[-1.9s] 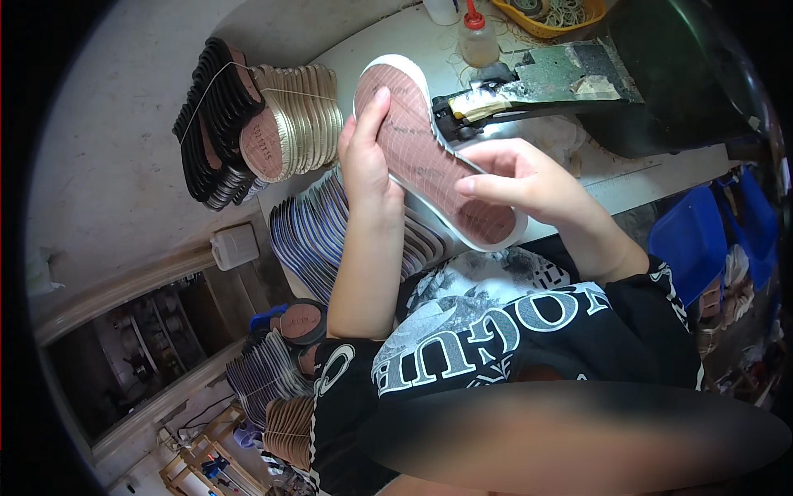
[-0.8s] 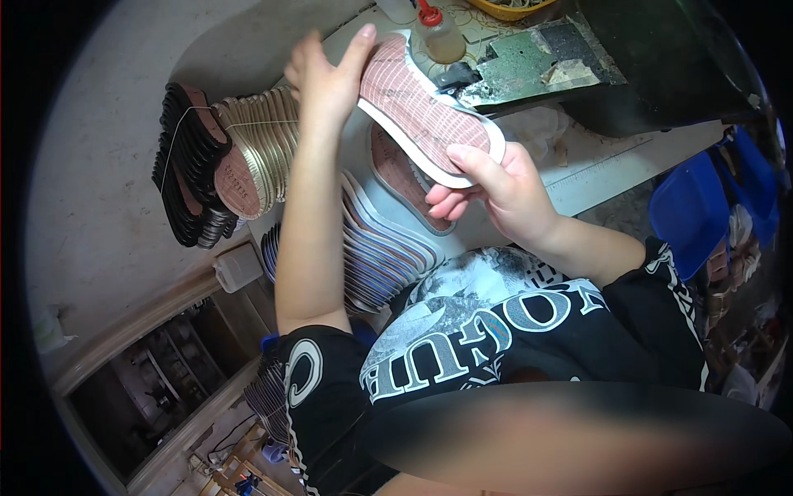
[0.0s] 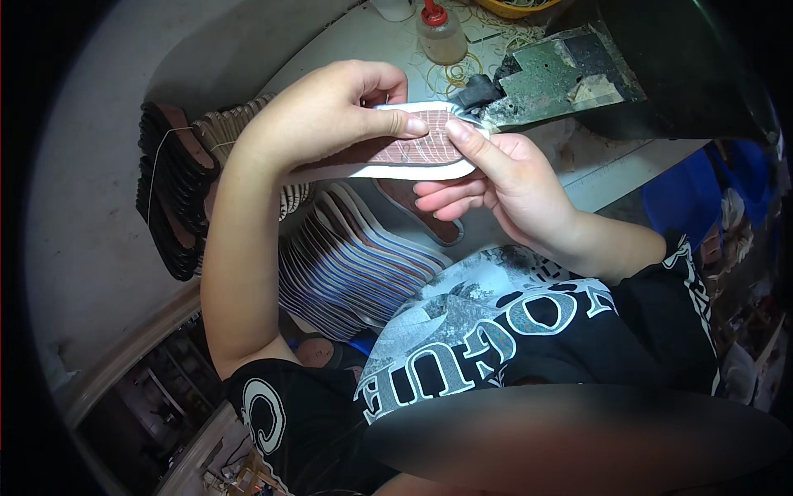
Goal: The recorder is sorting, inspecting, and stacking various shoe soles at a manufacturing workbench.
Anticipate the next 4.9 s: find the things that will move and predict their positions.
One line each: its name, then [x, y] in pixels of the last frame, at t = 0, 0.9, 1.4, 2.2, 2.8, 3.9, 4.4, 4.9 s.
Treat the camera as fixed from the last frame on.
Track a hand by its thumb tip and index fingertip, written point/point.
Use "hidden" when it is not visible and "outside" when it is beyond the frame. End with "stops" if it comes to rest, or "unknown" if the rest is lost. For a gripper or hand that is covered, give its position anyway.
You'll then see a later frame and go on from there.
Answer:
pink insole with silver edging: [384, 146] [484, 198] [439, 151] [423, 138] [396, 168] [450, 162] [395, 208] [392, 222]
left hand: [422, 134]/[390, 125] [439, 110]/[426, 171] [409, 106]/[415, 107] [433, 122]/[424, 93] [407, 137]/[381, 145] [431, 128]/[401, 163] [359, 169]/[380, 147] [428, 232]/[399, 202]
right hand: [460, 121]/[426, 162] [502, 223]/[482, 218] [465, 162]/[442, 169] [466, 165]/[440, 185] [464, 127]/[430, 159] [493, 204]/[475, 206] [458, 270]/[442, 262] [471, 222]/[480, 217]

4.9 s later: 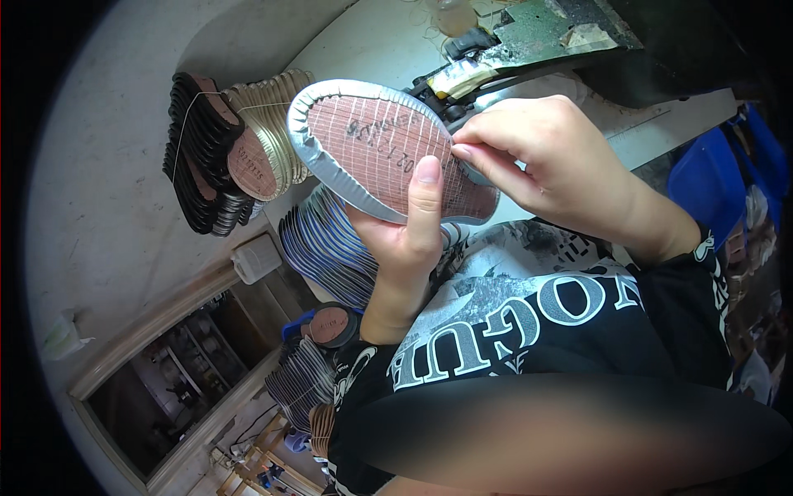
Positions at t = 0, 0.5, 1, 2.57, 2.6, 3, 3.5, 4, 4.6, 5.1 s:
pink insole with silver edging: [394, 155] [391, 161] [402, 150] [370, 183] [370, 184] [372, 203] [416, 157] [412, 147] [412, 147] hidden
pink insole with silver edging: hidden hidden hidden hidden hidden hidden [402, 204] [410, 202] [400, 204] [402, 181]
left hand: [429, 164]/[402, 137] [399, 157]/[389, 134] [445, 163]/[411, 131] [349, 141]/[371, 138] [348, 141]/[369, 141] [343, 170]/[384, 160] [319, 183]/[295, 170] [393, 193]/[361, 170] [319, 177]/[347, 149] [401, 156]/[360, 132]
right hand: [472, 154]/[482, 153] [472, 140]/[475, 141] [475, 154]/[484, 145] [441, 250]/[465, 248] [442, 250]/[464, 249] [444, 268]/[458, 261] [467, 184]/[445, 145] [428, 197]/[432, 197] [447, 196]/[437, 198] [431, 191]/[434, 191]

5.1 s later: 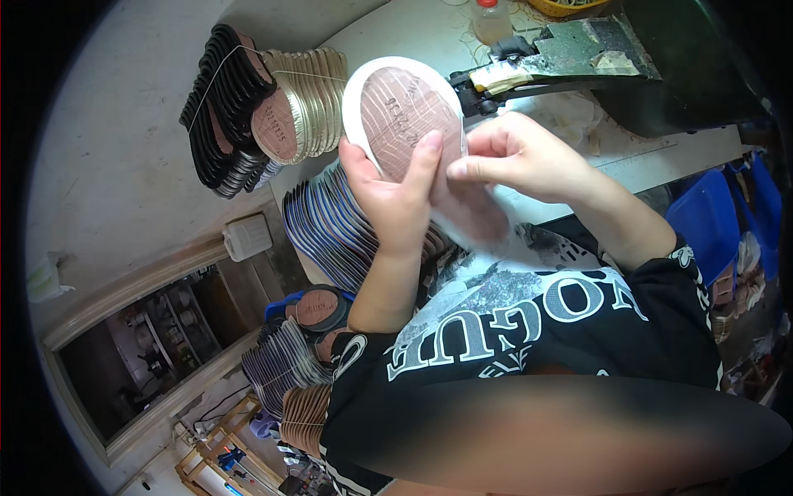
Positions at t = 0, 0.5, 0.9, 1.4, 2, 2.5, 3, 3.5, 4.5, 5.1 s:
pink insole with silver edging: [431, 161] [476, 116] [495, 97] [468, 62] [432, 86] [426, 126] [503, 147] [465, 155] [465, 195] [478, 190]
left hand: [434, 138]/[395, 111] [419, 50]/[419, 42] [442, 34]/[440, 34] [461, 25]/outside [472, 71]/[444, 76] [465, 72]/[448, 93] [479, 63]/[457, 100] [430, 70]/[445, 84] [441, 150]/[426, 128] [467, 138]/[450, 113]
right hand: [456, 176]/[455, 179] [531, 92]/[534, 152] [532, 165]/[510, 183] [487, 85]/[453, 105] [501, 70]/[466, 98] [496, 67]/[466, 83] [520, 200]/[502, 195] [489, 244]/[505, 243] [490, 79]/[505, 73] [486, 125]/[497, 113]

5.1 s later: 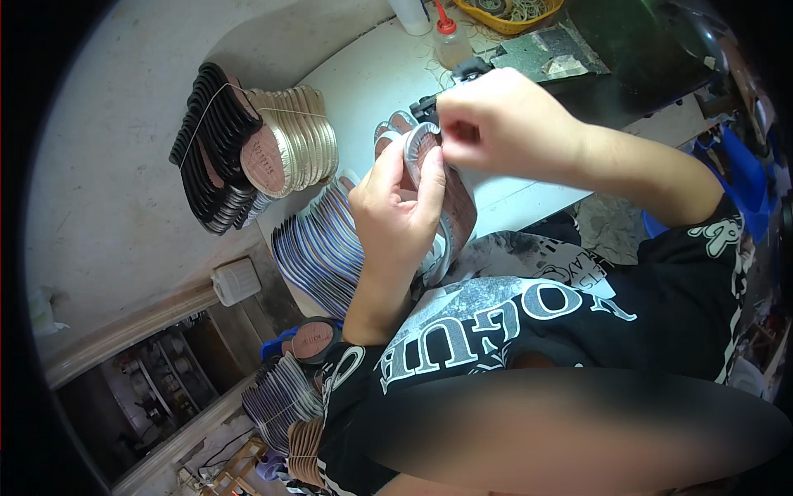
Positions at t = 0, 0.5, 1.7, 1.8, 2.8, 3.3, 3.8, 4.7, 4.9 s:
pink insole with silver edging: [451, 198] [448, 194] [444, 199] [444, 200] [439, 198] [439, 199] [437, 201] [422, 157] [419, 164]
left hand: [437, 154]/[420, 134] [431, 148]/[419, 134] [425, 155]/[436, 146] [424, 156]/[435, 146] [437, 162]/[431, 162] [426, 155]/[423, 157] [398, 157]/[418, 163] [418, 108]/[414, 126] [422, 116]/[415, 134]
right hand: [453, 140]/[461, 128] [463, 137]/[471, 128] [453, 146]/[446, 167] [449, 146]/[440, 162] [459, 166]/[449, 155] [454, 165]/[446, 163] [454, 172]/[437, 168] [425, 212]/[412, 205] [409, 198]/[400, 200]

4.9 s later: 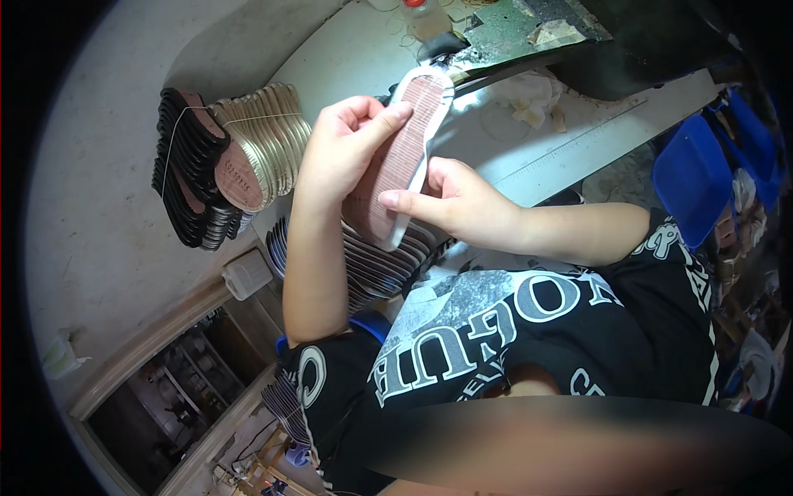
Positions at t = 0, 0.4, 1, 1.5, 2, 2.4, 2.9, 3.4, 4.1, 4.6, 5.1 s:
pink insole with silver edging: [399, 159] [395, 158] [453, 140] [421, 108] [419, 95] [401, 89] [388, 106] [393, 138] [441, 135] [406, 109] [360, 152]
left hand: [397, 104]/[391, 125] [400, 100]/[401, 123] [412, 65]/[409, 103] [388, 63]/[383, 71] [400, 53]/[388, 63] [400, 84]/[401, 60] [400, 87]/[387, 87] [409, 87]/[396, 104] [418, 97]/[398, 127] [352, 68]/[361, 92] [363, 158]/[362, 130]
right hand: [389, 200]/[382, 199] [390, 191]/[377, 194] [480, 188]/[464, 187] [445, 117]/[429, 121] [441, 131]/[427, 146] [442, 85]/[421, 116] [441, 70]/[416, 100] [432, 74]/[415, 99] [455, 136]/[449, 152] [441, 137]/[439, 162] [420, 141]/[418, 131]

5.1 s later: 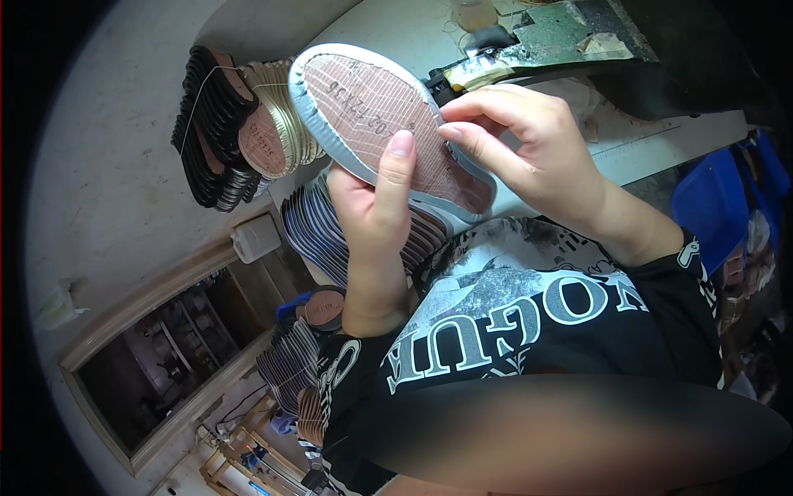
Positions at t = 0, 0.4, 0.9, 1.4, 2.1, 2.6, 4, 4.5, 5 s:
pink insole with silver edging: [394, 134] [406, 137] [403, 146] [413, 137] [449, 139] [446, 92] [428, 129] hidden hidden
pink insole with silver edging: [437, 177] [437, 177] [437, 177] [437, 177] [437, 177] [437, 177] [418, 198] [443, 176] [449, 150]
left hand: [397, 140]/[398, 112] [446, 159]/[451, 155] [427, 160]/[430, 136] [457, 159]/[459, 154] [382, 91]/[403, 83] [379, 45]/[398, 77] [326, 161]/[374, 132] [414, 132]/[405, 105] [392, 97]/[384, 78]
right hand: [457, 132]/[456, 121] [467, 142]/[482, 138] [468, 128]/[468, 134] [469, 137]/[479, 128] [496, 190]/[480, 198] [496, 127]/[482, 142] [453, 219]/[462, 215] [458, 217]/[449, 209] [494, 135]/[493, 166]

